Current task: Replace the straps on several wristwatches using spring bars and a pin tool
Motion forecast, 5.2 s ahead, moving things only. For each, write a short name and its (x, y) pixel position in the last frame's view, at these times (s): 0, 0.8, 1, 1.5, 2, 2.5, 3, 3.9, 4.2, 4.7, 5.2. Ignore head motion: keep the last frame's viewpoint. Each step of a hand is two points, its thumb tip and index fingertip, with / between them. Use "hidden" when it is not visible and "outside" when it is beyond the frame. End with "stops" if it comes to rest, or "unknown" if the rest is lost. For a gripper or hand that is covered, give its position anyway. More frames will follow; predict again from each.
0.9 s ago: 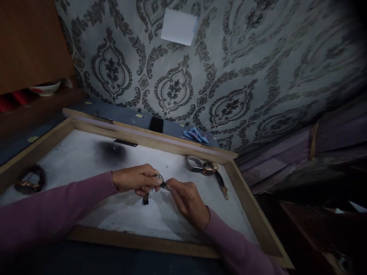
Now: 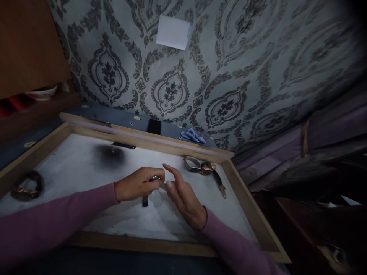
silver wristwatch with dark strap: (155, 180) (157, 177) (158, 177) (157, 176) (159, 173) (160, 172) (160, 173) (159, 176) stops
left hand: (161, 183)/(158, 187) (162, 177)/(159, 185) (164, 180)/(160, 182) (167, 181)/(159, 186) (169, 176)/(162, 183) (169, 176)/(161, 182) (168, 177)/(160, 183) (167, 179)/(158, 185) (166, 180)/(156, 186) (169, 182)/(159, 186) (168, 182)/(157, 187)
right hand: (166, 182)/(161, 166) (166, 181)/(165, 192) (167, 182)/(166, 192) (170, 182)/(169, 193) (173, 181)/(168, 189) (174, 181)/(170, 190) (173, 183)/(168, 190) (171, 182)/(170, 195) (171, 182)/(170, 194) (172, 185)/(169, 194) (172, 185)/(167, 193)

